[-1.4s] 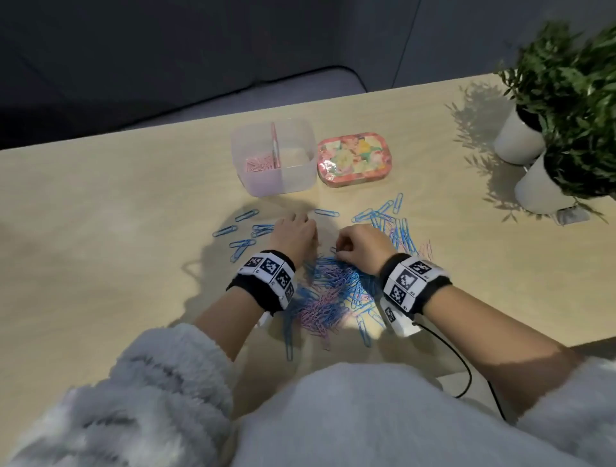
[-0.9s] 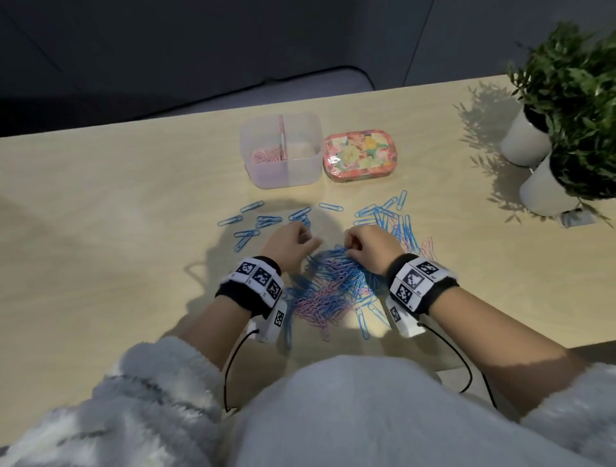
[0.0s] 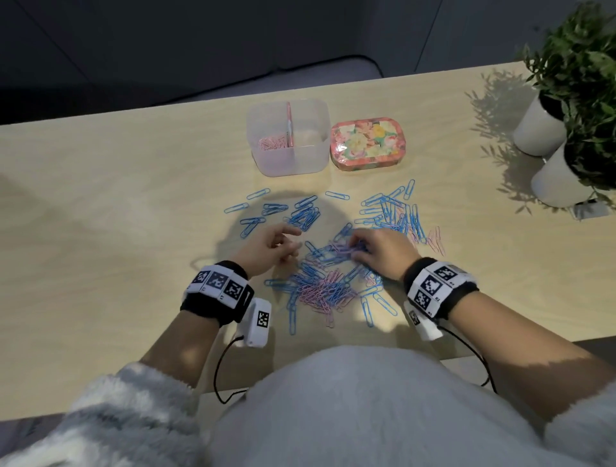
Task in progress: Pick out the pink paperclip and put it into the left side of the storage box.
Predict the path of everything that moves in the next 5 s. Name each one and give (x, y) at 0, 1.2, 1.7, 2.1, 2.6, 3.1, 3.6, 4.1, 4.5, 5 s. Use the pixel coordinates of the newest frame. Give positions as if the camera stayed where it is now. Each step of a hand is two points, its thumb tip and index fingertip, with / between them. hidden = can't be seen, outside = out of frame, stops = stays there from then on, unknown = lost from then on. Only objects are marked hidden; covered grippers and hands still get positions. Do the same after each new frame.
bunch of pink paperclips: (321, 293) (321, 293) (311, 289) (310, 285) (308, 281) (296, 254) (275, 137) (278, 139) hidden hidden
bunch of pink paperclips: hidden hidden hidden (318, 289) (328, 263) (266, 124) hidden hidden hidden hidden
bunch of blue paperclips: (339, 250) (319, 243) stops
left hand: (296, 243)/(301, 240) (312, 304)/(300, 279) (309, 305)/(301, 283) (304, 289)/(304, 283) (301, 279)/(303, 278) (297, 258)/(298, 254) (272, 134)/(273, 133) (271, 130)/(272, 144) (313, 254)/(304, 254) (319, 300)/(304, 278)
right hand: (351, 254)/(351, 244) (345, 276)/(342, 273) (341, 281)/(344, 266) (323, 301)/(313, 286) (334, 268)/(333, 268) (264, 137)/(269, 127) (327, 129)/(304, 133) (376, 249)/(362, 254) (368, 308)/(370, 301) (375, 309)/(381, 297)

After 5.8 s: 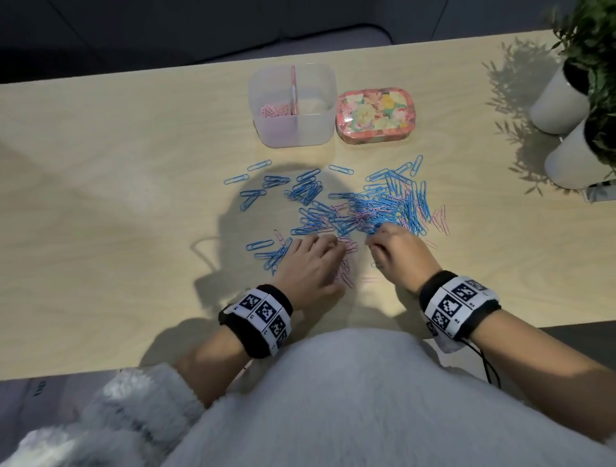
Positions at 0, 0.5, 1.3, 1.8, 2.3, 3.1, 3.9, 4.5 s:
bunch of pink paperclips: hidden (337, 270) (336, 264) (332, 257) (320, 136) (304, 79) hidden hidden
bunch of blue paperclips: (321, 219) (321, 219) (321, 219) (321, 219) (321, 219) (321, 219) (311, 220) (311, 200)
left hand: (344, 288)/(338, 256) (323, 290)/(311, 257) (336, 279)/(329, 253) (319, 264)/(318, 264) (310, 262)/(308, 268) (274, 101)/(275, 101) (278, 190)/(281, 194) (271, 239)/(271, 238)
right hand: (376, 248)/(368, 248) (351, 269)/(350, 265) (335, 287)/(338, 253) (343, 268)/(341, 267) (317, 143)/(319, 139) (306, 82)/(305, 90) (321, 222)/(317, 223) (316, 229)/(310, 229)

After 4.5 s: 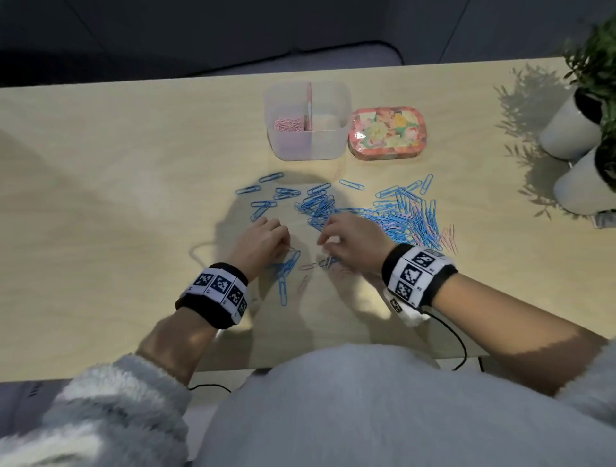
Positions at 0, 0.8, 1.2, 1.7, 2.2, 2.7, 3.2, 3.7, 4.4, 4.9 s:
bunch of pink paperclips: hidden (340, 270) (333, 269) (399, 240) (410, 248) (401, 230) (392, 213) (418, 215) (382, 200) (315, 105)
pink paperclip: (308, 267) (308, 267) (314, 268) (337, 251) hidden hidden hidden hidden hidden hidden
left hand: (280, 250)/(280, 250) (308, 272)/(301, 259) (302, 265)/(301, 264) (331, 251)/(340, 261) (370, 269)/(360, 265) (324, 249)/(321, 262) (328, 222)/(326, 242) (334, 243)/(331, 239) (303, 112)/(297, 114) (278, 141)/(290, 133)
right hand: (326, 242)/(319, 242) (336, 275)/(347, 262) (339, 265)/(340, 262) (404, 244)/(392, 240) (395, 253)/(402, 262) (368, 262)/(371, 263) (382, 216)/(383, 221) (422, 209)/(417, 211) (376, 186)/(382, 195) (316, 97)/(310, 95)

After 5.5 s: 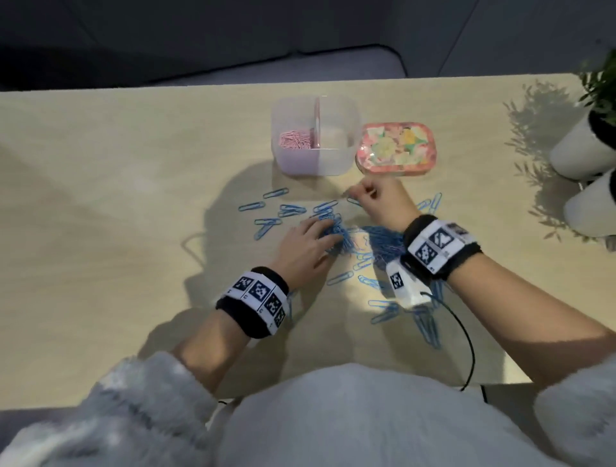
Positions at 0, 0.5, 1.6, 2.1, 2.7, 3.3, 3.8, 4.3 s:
bunch of pink paperclips: hidden hidden hidden (379, 233) (385, 206) hidden hidden hidden
left hand: (332, 257)/(334, 247) (312, 266)/(308, 263) (320, 268)/(323, 268) (339, 188)/(337, 187) (344, 192)/(342, 180) (371, 175)/(377, 184) (381, 193)/(379, 193) (369, 188)/(366, 197)
right hand: (358, 193)/(348, 200) (336, 240)/(345, 233) (358, 239)/(361, 240) (381, 236)/(375, 233) (383, 210)/(383, 212) (404, 213)/(402, 211) (392, 245)/(398, 240) (381, 253)/(380, 250)

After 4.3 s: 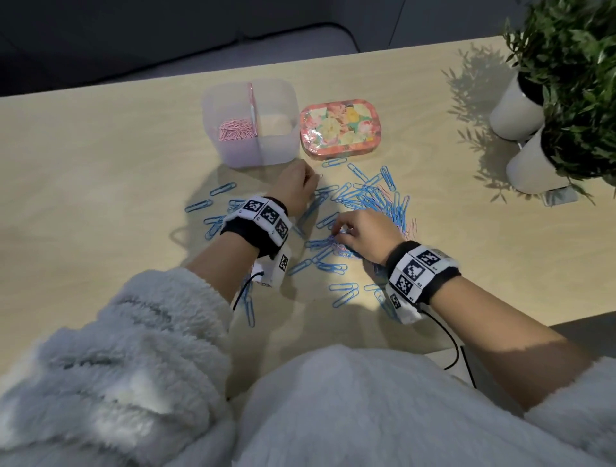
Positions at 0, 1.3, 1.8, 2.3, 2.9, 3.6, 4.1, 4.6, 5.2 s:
bunch of pink paperclips: hidden (359, 214) (334, 211) (245, 112) hidden hidden hidden hidden hidden
left hand: (316, 172)/(313, 182) (299, 223)/(296, 226) (284, 226)/(284, 229) (250, 213)/(245, 226) (208, 116)/(216, 114) (328, 280)/(328, 279) (334, 259)/(335, 257) (313, 239)/(317, 247) (327, 248)/(329, 247)
right hand: (336, 237)/(335, 233) (366, 218)/(357, 212) (324, 216)/(325, 221) (247, 93)/(242, 107) (331, 149)/(313, 153) (385, 261)/(383, 256) (411, 244)/(401, 238) (391, 238)/(387, 242) (372, 238)/(377, 244)

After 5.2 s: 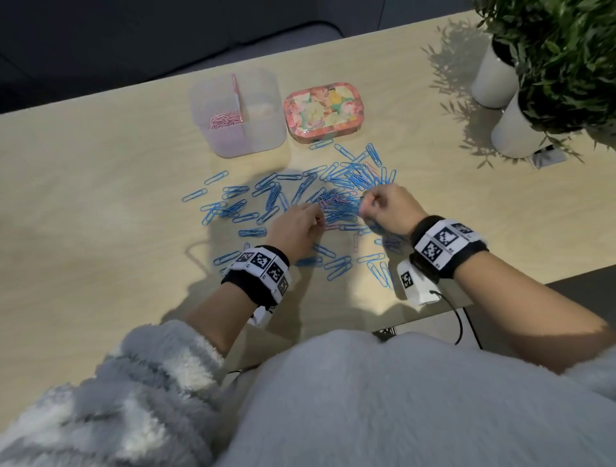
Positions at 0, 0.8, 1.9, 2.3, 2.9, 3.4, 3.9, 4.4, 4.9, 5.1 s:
left hand: (318, 224)/(320, 223) (306, 220)/(307, 219) (314, 230)/(315, 231) (283, 209)/(279, 214) (224, 105)/(214, 106) (324, 199)/(323, 194) (297, 196)/(302, 189) (302, 198)/(302, 197) (328, 199)/(333, 199) (315, 190)/(321, 188)
right hand: (361, 211)/(366, 216) (363, 238)/(369, 244) (359, 184)/(357, 184) (323, 203)/(326, 204) (327, 186)/(326, 183) (362, 188)/(356, 191) (343, 180)/(357, 191) (365, 190)/(366, 196) (361, 172)/(364, 176) (360, 166)/(361, 172)

